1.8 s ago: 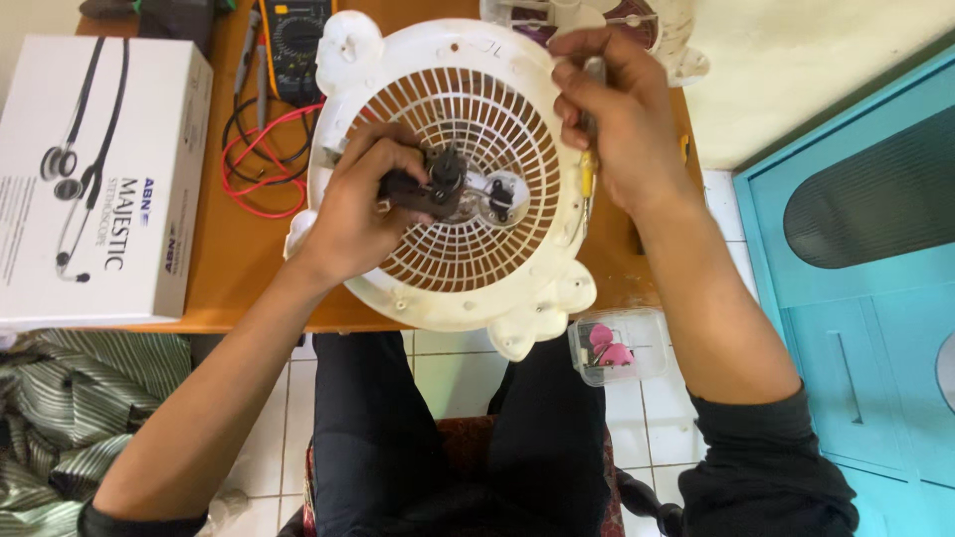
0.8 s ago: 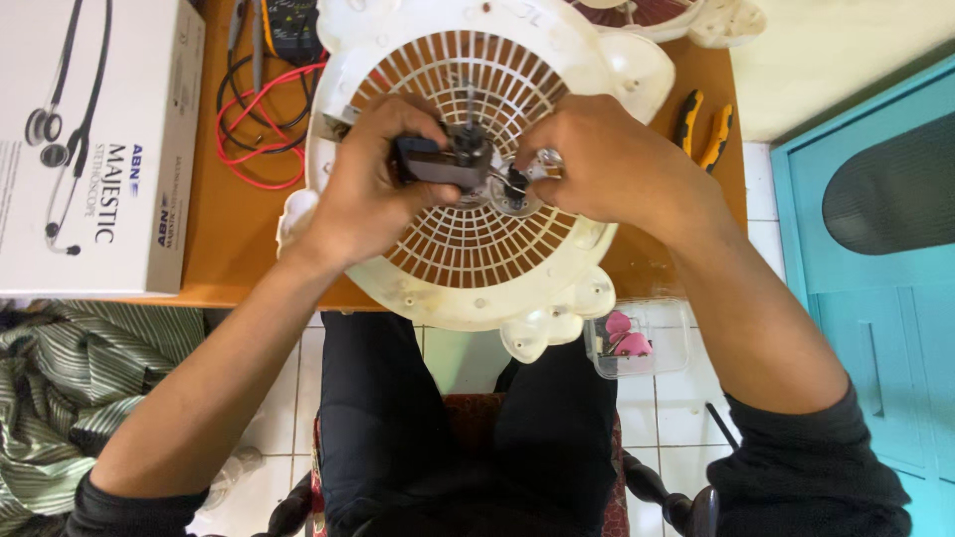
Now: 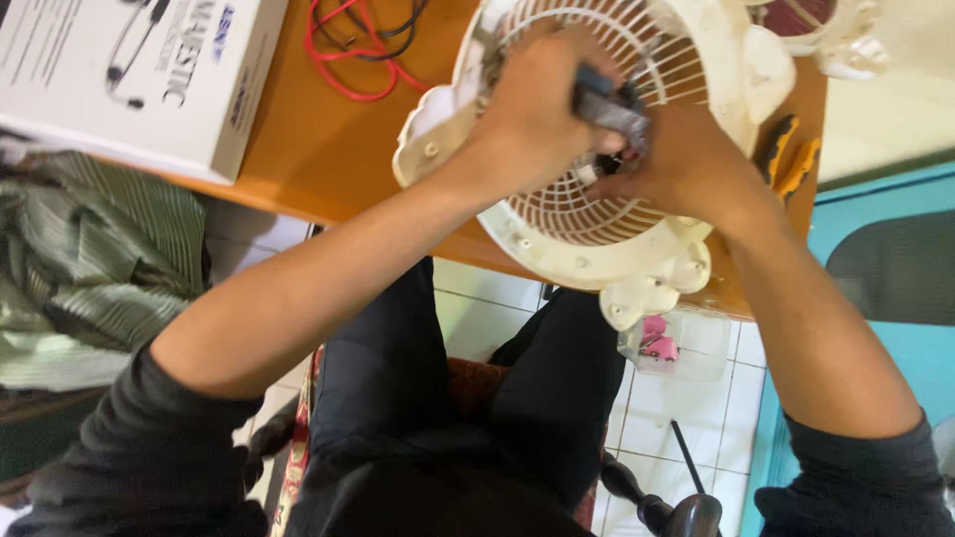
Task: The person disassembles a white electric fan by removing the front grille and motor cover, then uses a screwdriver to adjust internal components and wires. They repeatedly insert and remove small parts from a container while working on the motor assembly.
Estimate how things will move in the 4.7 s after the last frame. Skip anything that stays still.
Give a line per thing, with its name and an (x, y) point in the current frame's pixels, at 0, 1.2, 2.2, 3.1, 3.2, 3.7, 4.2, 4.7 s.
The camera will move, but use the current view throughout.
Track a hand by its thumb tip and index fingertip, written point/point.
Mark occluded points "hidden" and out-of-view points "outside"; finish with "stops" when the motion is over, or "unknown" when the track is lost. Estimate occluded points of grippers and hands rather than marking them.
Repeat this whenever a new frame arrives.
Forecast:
black fan motor: (612, 110) (586, 123) (584, 128) (583, 127) (580, 125) (577, 96) (573, 91) (564, 79)
left hand: (615, 145)/(610, 79) (587, 156)/(586, 100) (582, 160)/(584, 101) (581, 163)/(583, 104) (583, 155)/(580, 98) (585, 126)/(571, 68) (584, 122)/(566, 67) (582, 106)/(559, 55)
right hand: (596, 198)/(626, 154) (626, 193)/(636, 134) (634, 199)/(632, 143) (643, 181)/(634, 133) (639, 205)/(630, 143) (637, 155)/(636, 113) (641, 127)/(621, 124) (641, 105)/(651, 86)

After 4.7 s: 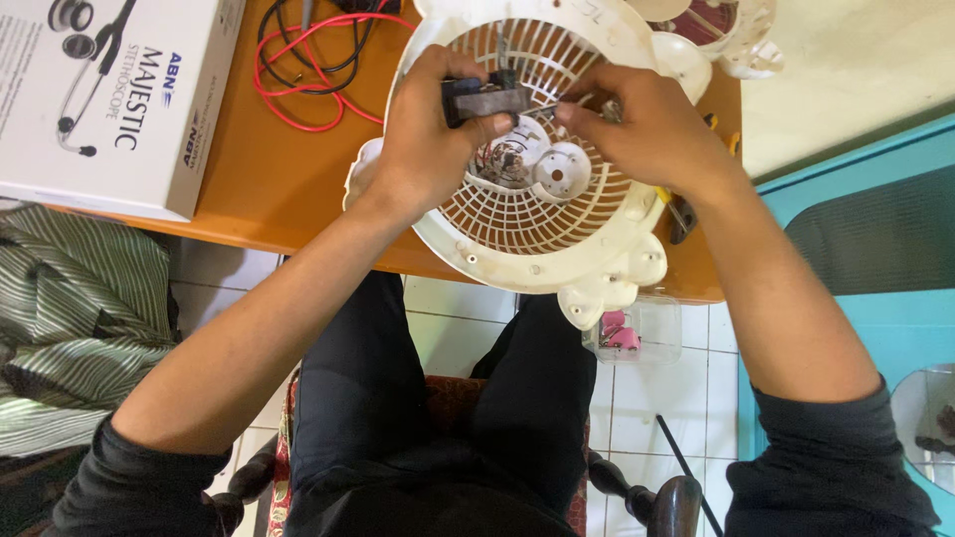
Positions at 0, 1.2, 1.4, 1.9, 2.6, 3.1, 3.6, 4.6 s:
black fan motor: (488, 98) (515, 158) (514, 157) (520, 164) (520, 164) (520, 164) (520, 164) hidden
clear and yellow screwdriver: (651, 176) (694, 189) (700, 191) (655, 155) (703, 367) (693, 410) (703, 387) (704, 234)
left hand: (505, 123)/(476, 79) (518, 187)/(517, 136) (516, 191)/(515, 140) (627, 154)/(634, 122) (722, 412)/(758, 364) (692, 424)/(708, 390) (686, 385)/(705, 378) (691, 264)/(709, 223)
right hand: (558, 116)/(568, 98) (600, 219)/(612, 179) (686, 191)/(701, 171) (635, 174)/(672, 118) (726, 365)/(748, 345) (701, 420)/(708, 403) (705, 396)/(710, 383) (708, 249)/(713, 230)

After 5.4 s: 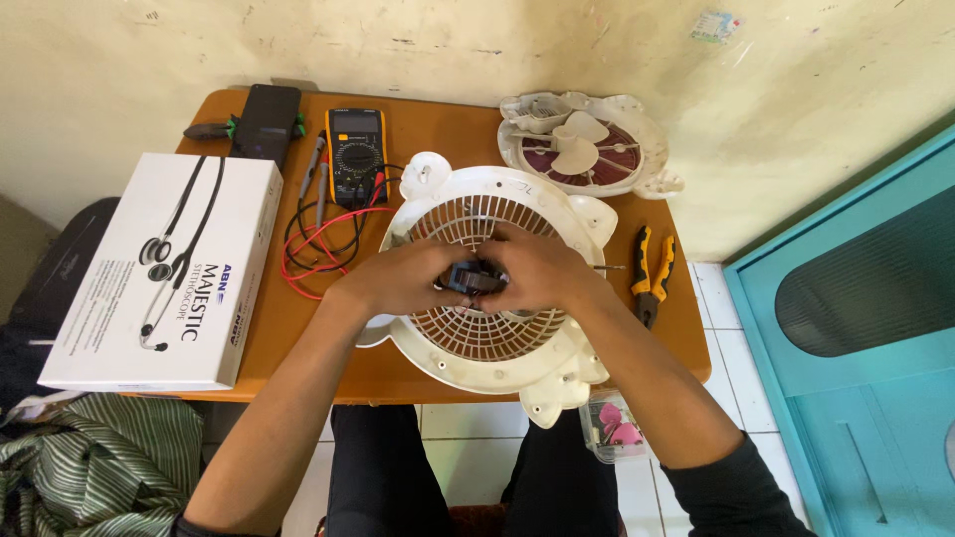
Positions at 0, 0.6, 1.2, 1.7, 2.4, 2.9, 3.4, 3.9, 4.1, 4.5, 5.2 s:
white fan housing with grille: (489, 280) (489, 280) (485, 275) (495, 272) (498, 267) (512, 273) (507, 266) (505, 275) (506, 280) (505, 278) (504, 271)
black fan motor: (472, 277) (486, 238) (482, 244) (462, 251) stops
clear and yellow screwdriver: (601, 267) (603, 276) (605, 259) (559, 261) (475, 264) (470, 282) (458, 283) (461, 293) (462, 297) (466, 301) (464, 286)
left hand: (466, 306)/(475, 266) (411, 233)/(440, 203) (404, 249)/(397, 209) (396, 273)/(384, 237) (428, 317)/(404, 296) (437, 320)/(413, 287) (439, 322)/(416, 286) (439, 328)/(401, 280) (442, 330)/(416, 281) (438, 332)/(415, 287) (438, 327)/(442, 297)
right hand: (484, 311)/(479, 259) (490, 269)/(495, 213) (500, 266)/(485, 221) (516, 249)/(465, 198) (480, 261)/(472, 232) (471, 280)/(460, 258) (461, 289)/(446, 262) (474, 286)/(463, 279) (474, 287)/(461, 279) (464, 295)/(465, 275) (464, 293)/(459, 270)

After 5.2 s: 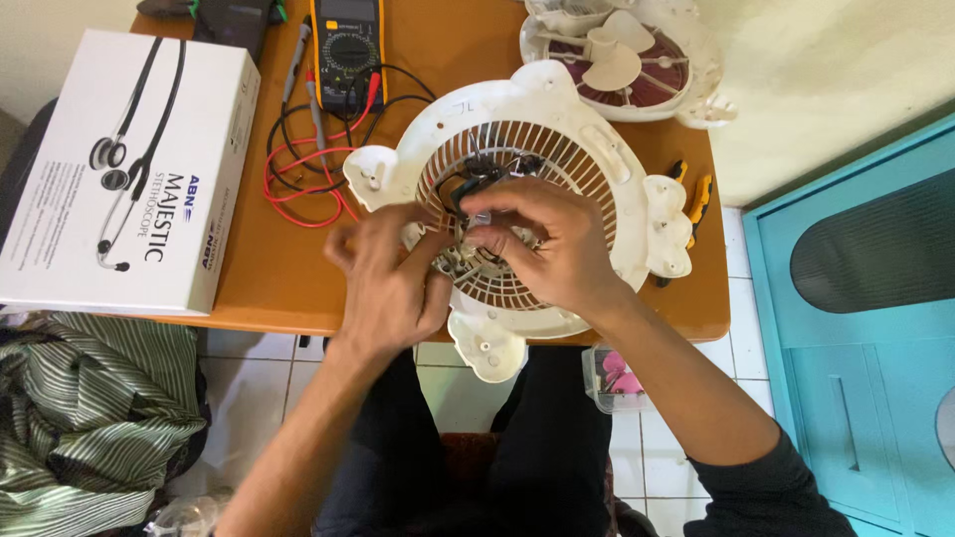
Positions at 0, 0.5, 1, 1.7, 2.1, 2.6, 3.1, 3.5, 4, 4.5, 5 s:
clear and yellow screwdriver: (475, 231) (480, 236) (479, 257) (478, 250) (477, 256) (472, 252) stops
left hand: (439, 275)/(446, 240) (440, 277)/(454, 260) (450, 288)/(451, 262) (449, 285)/(453, 258) (444, 281)/(448, 263) (448, 269)/(451, 256) (448, 277)/(445, 257) (443, 266)/(445, 253) (444, 272)/(445, 257) (442, 268)/(448, 261) (443, 272)/(447, 266)
right hand: (473, 239)/(470, 211) (473, 268)/(474, 229) (487, 251)/(486, 231) (478, 255)/(482, 221) (472, 275)/(482, 236) (474, 261)/(471, 223) (481, 253)/(478, 224) (479, 254)/(478, 218) (484, 250)/(483, 213) (481, 257)/(485, 224) (480, 258)/(480, 214)

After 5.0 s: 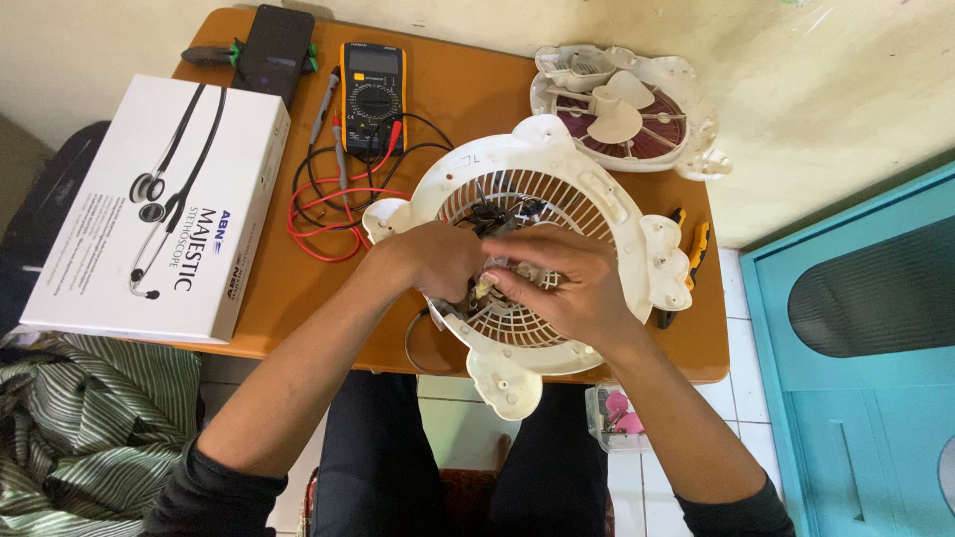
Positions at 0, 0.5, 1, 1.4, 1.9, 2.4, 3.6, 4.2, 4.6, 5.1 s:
clear and yellow screwdriver: (489, 274) (494, 272) (491, 277) (492, 279) (493, 277) (494, 276) (507, 268) (542, 237) (576, 231) (579, 230)
left hand: (454, 297)/(458, 292) (452, 293)/(459, 287) (452, 297)/(453, 290) (451, 298)/(459, 290) (454, 297)/(460, 291) (455, 297)/(459, 285) (473, 310)/(477, 298) (483, 296)/(500, 295) (492, 284)/(508, 276) (492, 291)/(494, 275)
right hand: (491, 284)/(492, 244) (495, 282)/(487, 250) (497, 279)/(491, 256) (501, 279)/(491, 254) (492, 291)/(491, 261) (494, 278)/(497, 237) (519, 253)/(524, 229) (581, 205)/(589, 181) (618, 164)/(620, 144) (632, 160)/(637, 140)

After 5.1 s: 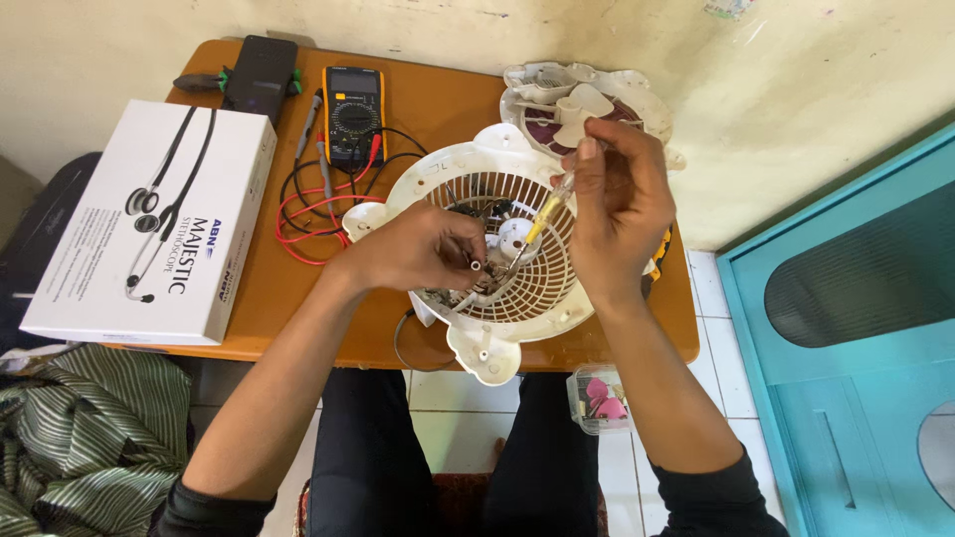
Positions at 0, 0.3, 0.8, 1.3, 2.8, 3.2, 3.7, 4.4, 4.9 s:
clear and yellow screwdriver: (545, 216) (547, 221) (566, 218) (558, 223) (534, 287) (523, 292) (548, 271) (559, 293) (537, 288)
small white plastic clamp: (476, 265) (471, 267) (476, 272) (479, 277) (488, 292) (488, 291) stops
left hand: (472, 284)/(473, 268) (480, 280)/(469, 262) (488, 289)/(497, 259) (493, 291)/(497, 273) (492, 302)/(493, 281) (490, 304)/(491, 282) (488, 302)/(491, 283) (488, 295)/(499, 275) (480, 292)/(496, 272)
right hand: (586, 149)/(590, 132) (597, 155)/(597, 135) (619, 163)/(619, 143) (607, 172)/(606, 152) (511, 299)/(507, 277) (509, 306)/(501, 285) (524, 280)/(517, 234) (580, 319)/(606, 295) (536, 324)/(553, 308)

